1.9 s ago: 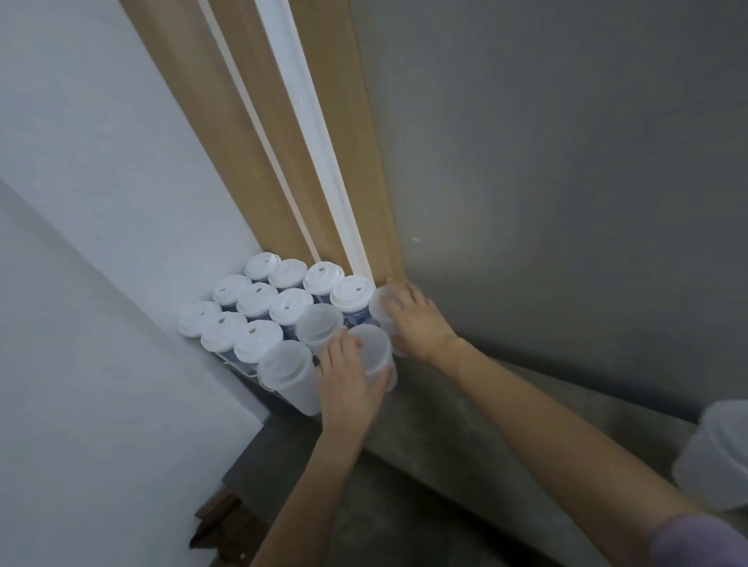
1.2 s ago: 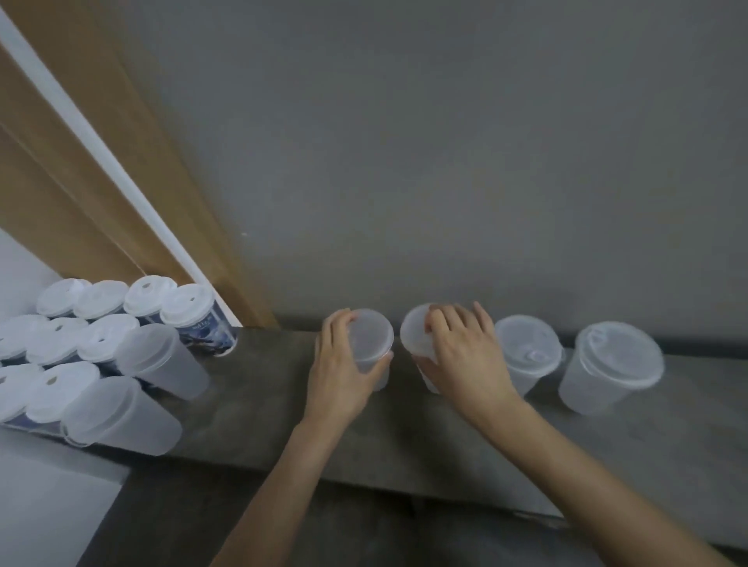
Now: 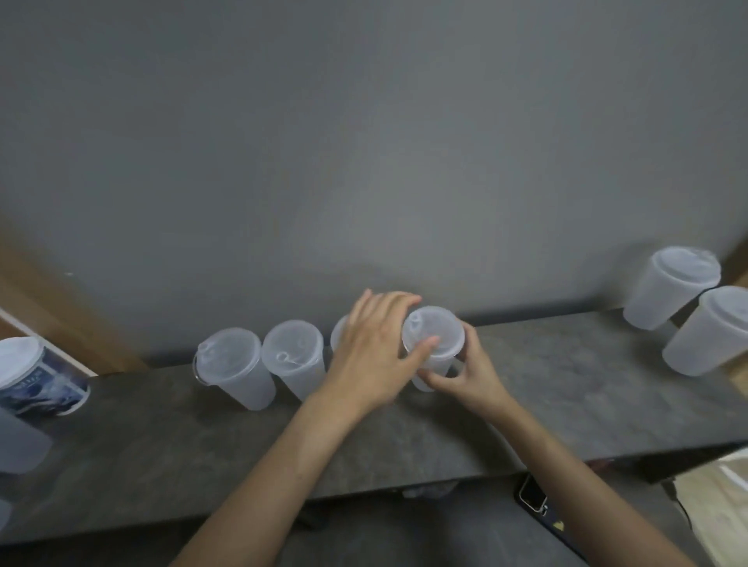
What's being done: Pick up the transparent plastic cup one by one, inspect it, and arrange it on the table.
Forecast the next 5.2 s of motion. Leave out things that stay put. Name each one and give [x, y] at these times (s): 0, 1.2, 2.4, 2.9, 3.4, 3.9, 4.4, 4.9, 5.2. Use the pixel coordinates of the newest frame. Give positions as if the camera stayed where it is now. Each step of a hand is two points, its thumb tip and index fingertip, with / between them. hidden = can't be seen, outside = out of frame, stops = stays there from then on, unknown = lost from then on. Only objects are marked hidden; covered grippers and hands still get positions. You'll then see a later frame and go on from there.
translucent lidded plastic cup: [432, 344] [478, 354] [476, 353] [476, 353] [472, 357] [471, 361] [468, 362] stops
left hand: [437, 334]/[416, 300] [523, 339]/[489, 322] [515, 358]/[471, 311] [461, 331]/[465, 317] [444, 334]/[468, 326] [440, 339]/[460, 328] [438, 337]/[462, 330] [447, 328]/[465, 319] [444, 330]/[460, 319]
right hand: [419, 377]/[442, 322] [458, 381]/[464, 345] [452, 373]/[461, 343] [449, 385]/[483, 343] [448, 387]/[470, 343] [444, 391]/[471, 345] [442, 391]/[459, 349] [445, 393]/[475, 344] [447, 392]/[470, 346]

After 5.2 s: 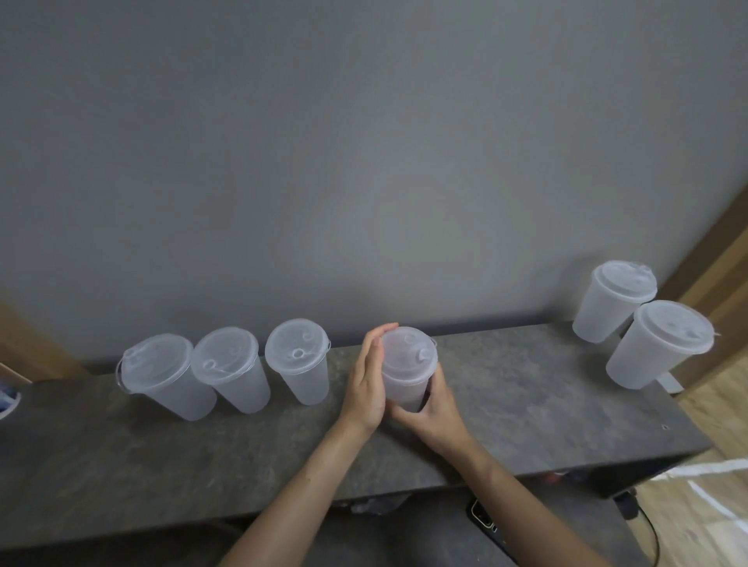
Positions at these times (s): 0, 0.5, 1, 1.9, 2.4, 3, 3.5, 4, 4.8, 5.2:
translucent lidded plastic cup: [408, 367] [408, 370] [413, 369] [403, 296] [411, 262] [414, 243] [426, 246] [422, 226] [397, 239] [409, 244]
left hand: [377, 339]/[396, 328] [376, 348]/[402, 345] [387, 331]/[408, 325] [393, 246]/[396, 255] [392, 220]/[407, 228] [438, 191]/[429, 199] [410, 164]/[459, 216] [407, 135]/[443, 184] [406, 168]/[417, 192] [385, 171]/[425, 216]
right hand: [383, 403]/[412, 356] [375, 404]/[411, 353] [378, 404]/[409, 351] [398, 322]/[391, 309] [418, 302]/[402, 295] [453, 271]/[392, 295] [468, 238]/[380, 297] [474, 243]/[378, 328] [437, 242]/[370, 277] [459, 228]/[375, 280]

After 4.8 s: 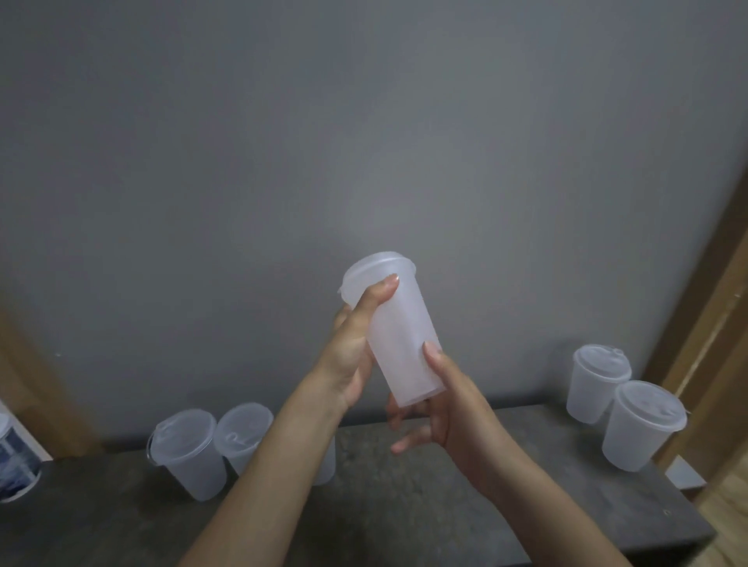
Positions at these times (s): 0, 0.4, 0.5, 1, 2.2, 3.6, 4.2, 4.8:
translucent lidded plastic cup: [395, 329] [404, 332] [404, 333] [411, 320] [408, 331] [432, 369] [521, 395] [606, 461]
left hand: [400, 281]/[410, 292] [386, 280]/[417, 310] [390, 281]/[419, 304] [395, 278]/[431, 288] [402, 276]/[409, 294] [456, 343]/[422, 303] [557, 414]/[505, 344] [646, 491]/[606, 417]
right hand: [421, 332]/[375, 357] [437, 322]/[379, 358] [439, 331]/[379, 361] [449, 330]/[384, 362] [434, 332]/[376, 381] [410, 409]/[422, 370] [484, 431]/[516, 385] [560, 495]/[583, 442]

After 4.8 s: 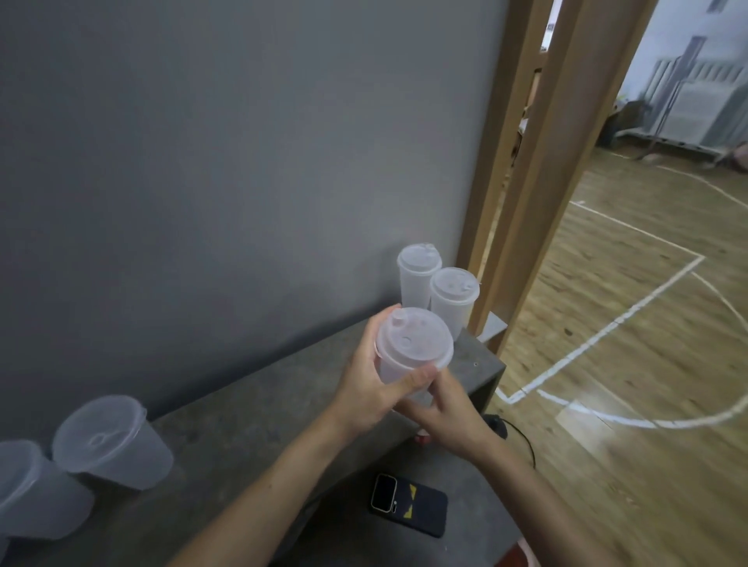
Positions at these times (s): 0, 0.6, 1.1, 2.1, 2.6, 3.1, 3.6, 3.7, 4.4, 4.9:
translucent lidded plastic cup: [115, 443] [115, 443] [115, 443] [115, 443] [121, 439] [252, 426] [254, 433] [254, 431] [259, 428] [261, 422]
translucent lidded plastic cup: [413, 352] [423, 350] [494, 335] [453, 352] stops
left hand: [438, 369]/[409, 313] [395, 327]/[406, 311] [386, 361]/[404, 358] [283, 415]/[294, 409] [149, 446]/[85, 408] [244, 425]/[233, 390] [202, 433]/[216, 400] [202, 430]/[223, 401] [215, 397]/[240, 382] [209, 402]/[235, 385]
right hand: [386, 394]/[402, 338] [395, 390]/[415, 336] [467, 363]/[496, 331] [362, 416]/[394, 384] [193, 486]/[212, 422] [224, 478]/[236, 426] [218, 486]/[248, 415] [213, 487]/[251, 414] [235, 486]/[254, 414] [221, 484]/[259, 408]

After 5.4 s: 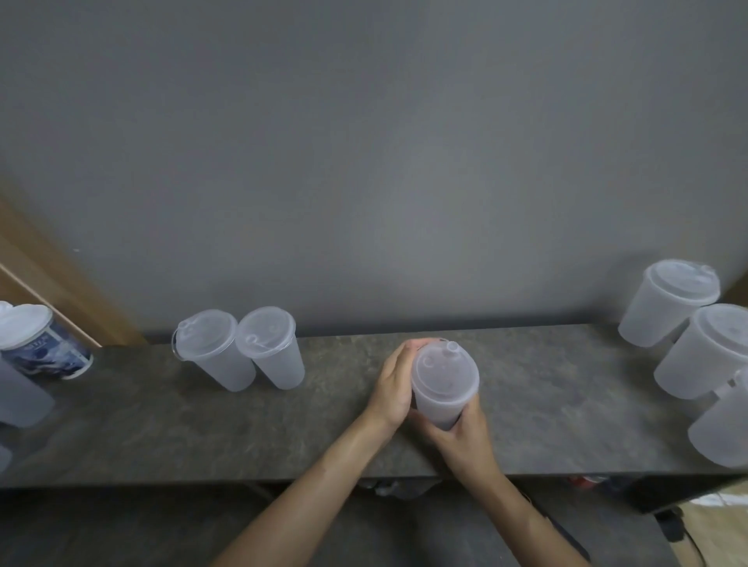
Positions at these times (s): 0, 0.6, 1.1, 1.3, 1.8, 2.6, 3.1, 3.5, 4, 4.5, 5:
left hand: [411, 343]/[435, 346] [429, 335]/[444, 335] [425, 329]/[449, 333] [422, 335]/[448, 336] [442, 340]/[455, 340] [434, 336]/[448, 338] [431, 335]/[449, 343] [436, 335]/[453, 341] [438, 328]/[457, 331] [450, 333]/[467, 347] [446, 332]/[467, 345]
right hand: [405, 416]/[443, 369] [415, 413]/[443, 370] [418, 415]/[440, 372] [412, 413]/[447, 375] [417, 412]/[445, 371] [414, 410]/[446, 372] [417, 414]/[444, 371] [415, 410]/[452, 367] [419, 413]/[446, 375] [419, 414]/[452, 369] [417, 409]/[459, 371]

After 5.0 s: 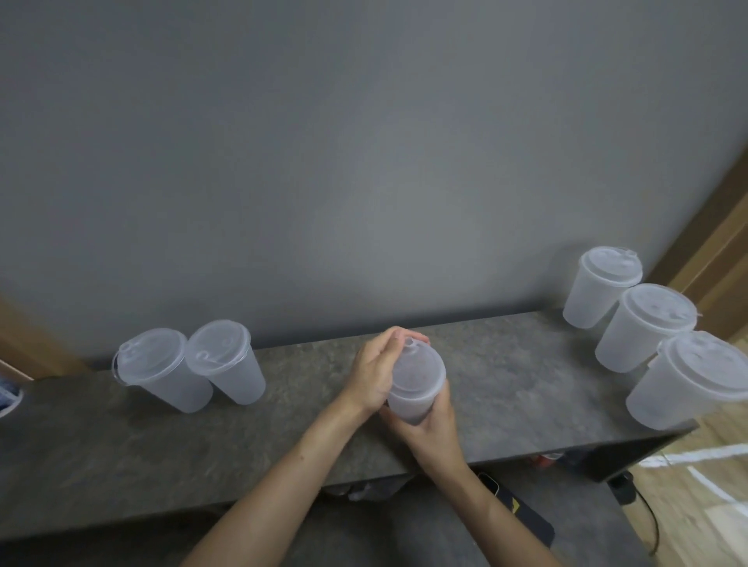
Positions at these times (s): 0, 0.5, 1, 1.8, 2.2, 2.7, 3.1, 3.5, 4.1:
translucent lidded plastic cup: [415, 380] [415, 378] [419, 380] [418, 363] [408, 290] [409, 270] [401, 269] [410, 253] [401, 270]
left hand: [401, 330]/[423, 342] [398, 334]/[417, 339] [415, 343]/[429, 342] [409, 302]/[420, 311] [412, 230]/[409, 225] [402, 202]/[408, 209] [400, 197]/[392, 206] [398, 206]/[384, 189] [400, 211]/[381, 215]
right hand: [380, 409]/[418, 368] [378, 410]/[418, 370] [379, 403]/[417, 368] [385, 394]/[415, 361] [408, 322]/[395, 311] [440, 273]/[362, 313] [429, 280]/[365, 309] [447, 272]/[379, 300] [440, 272]/[369, 321]

